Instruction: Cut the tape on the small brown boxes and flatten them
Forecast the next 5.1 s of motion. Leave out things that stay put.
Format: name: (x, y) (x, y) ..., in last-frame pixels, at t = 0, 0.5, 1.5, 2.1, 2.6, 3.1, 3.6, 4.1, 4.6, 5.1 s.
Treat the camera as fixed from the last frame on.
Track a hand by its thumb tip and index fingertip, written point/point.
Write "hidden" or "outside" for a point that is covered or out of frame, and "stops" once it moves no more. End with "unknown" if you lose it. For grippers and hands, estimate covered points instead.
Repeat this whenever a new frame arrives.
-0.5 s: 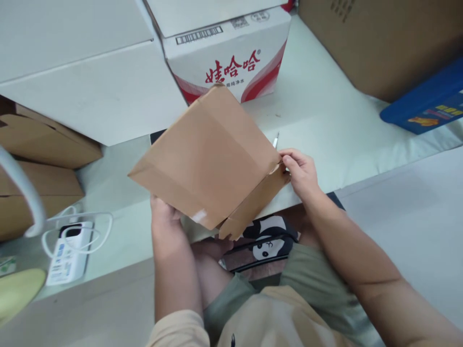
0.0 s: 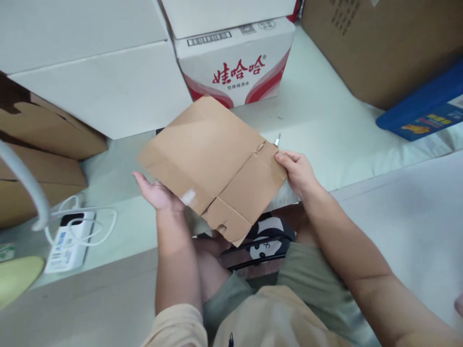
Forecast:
small brown cardboard box: (213, 166) (221, 177) hidden hidden hidden hidden (298, 65) hidden hidden hidden
small brown cardboard box: (40, 186) (40, 186) (40, 186) outside (11, 173) (196, 194) (223, 200) (241, 193) (246, 191) (249, 185)
left hand: (150, 163)/(171, 164) (169, 161)/(181, 163) (148, 173)/(154, 178) (89, 211)/(81, 220) (65, 235)/(74, 240) (116, 189)/(126, 178) (163, 180)/(173, 168) (192, 185)/(188, 172) (210, 166)/(201, 174) (222, 151)/(209, 157)
right hand: (274, 155)/(273, 161) (292, 163)/(298, 171) (257, 142)/(251, 127) (24, 187)/outside (35, 183)/(41, 180) unknown

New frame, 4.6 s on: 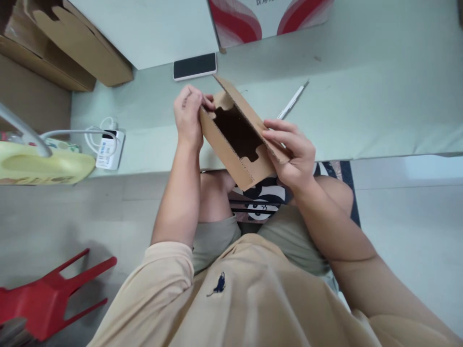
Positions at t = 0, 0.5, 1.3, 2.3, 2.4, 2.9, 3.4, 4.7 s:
small brown cardboard box: (239, 133) (251, 132) (224, 140) (259, 133) (259, 134) (260, 129) (260, 129) (260, 117)
white utility knife: (293, 100) (293, 100) (293, 100) (293, 100) (290, 103) (304, 99) (287, 177) (336, 113)
left hand: (198, 86)/(197, 104) (224, 85)/(209, 88) (183, 158)/(191, 139) (262, 95)/(262, 86) (262, 96)/(262, 87) (258, 94)/(264, 87) (260, 98)/(265, 89) (243, 70)/(240, 55)
right hand: (267, 151)/(257, 134) (270, 155)/(253, 152) (252, 152)/(239, 144) (286, 114)/(284, 101) (283, 117)/(283, 102) (309, 108)/(296, 106) (281, 184)/(268, 179) (313, 143)/(311, 126)

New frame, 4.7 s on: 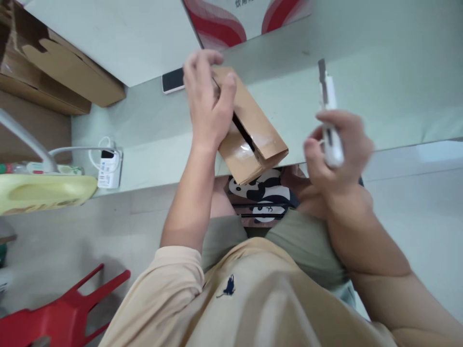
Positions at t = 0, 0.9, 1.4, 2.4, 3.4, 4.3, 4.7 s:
small brown cardboard box: (247, 127) (218, 141) (220, 128) (211, 156) (236, 100) outside outside
white utility knife: (329, 114) (282, 121) stops
left hand: (227, 78)/(222, 64) (163, 142)/(179, 145) (187, 161)/(178, 154) (175, 156)/(182, 162) (184, 102)/(183, 100) (159, 99)/(174, 106) (152, 97)/(162, 101)
right hand: (308, 147)/(304, 129) (261, 152)/(261, 159) (255, 191)/(243, 145) (276, 148)/(262, 155) (288, 101)/(285, 112) (387, 35)/(408, 47) (253, 41)/(258, 33)

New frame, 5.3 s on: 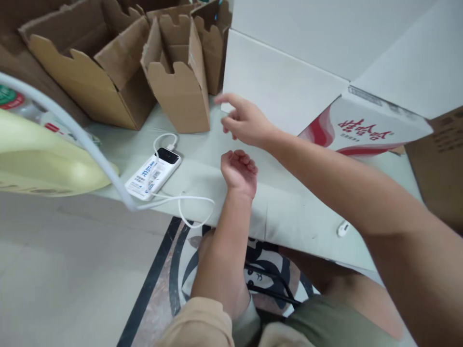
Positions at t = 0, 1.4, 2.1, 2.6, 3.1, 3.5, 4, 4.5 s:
small brown cardboard box: (177, 79) (317, 199) (290, 177) (322, 157) (319, 178) (315, 178) (322, 180) (323, 179)
white utility knife: (344, 228) (344, 228) (344, 228) (344, 228) (344, 228) (346, 213) (409, 219) (403, 254)
left hand: (232, 151)/(242, 156) (348, 178)/(335, 161) (305, 159)/(297, 159) (303, 168)/(306, 186) (356, 206)/(347, 189) (348, 206)/(348, 194) (350, 209)/(354, 196) (351, 209)/(357, 197)
right hand: (226, 122)/(212, 104) (383, 217)/(391, 203) (376, 215)/(353, 205) (393, 232)/(392, 197) (380, 226)/(365, 200) (346, 220)/(340, 212) (439, 226)/(394, 206) (407, 246)/(399, 255)

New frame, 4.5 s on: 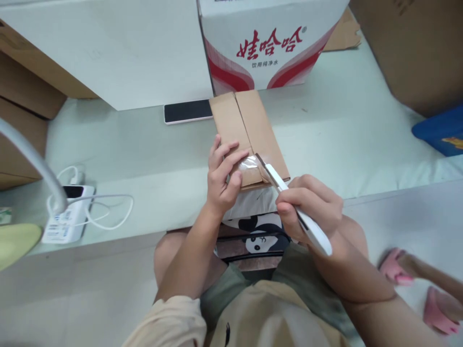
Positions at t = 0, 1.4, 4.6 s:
white utility knife: (293, 202) (302, 155) hidden
right hand: (274, 199)/(275, 210) (289, 173)/(291, 151) (354, 136)/(301, 140)

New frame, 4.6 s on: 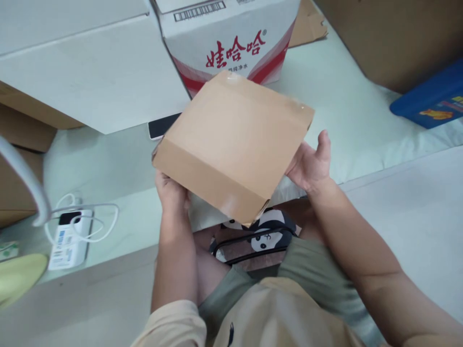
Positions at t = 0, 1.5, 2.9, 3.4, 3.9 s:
small brown cardboard box: (233, 145) (309, 28) stops
left hand: (183, 153)/(183, 152) (146, 173)/(152, 176) (81, 207)/(75, 220) (80, 201)/(85, 214) (78, 201)/(87, 213)

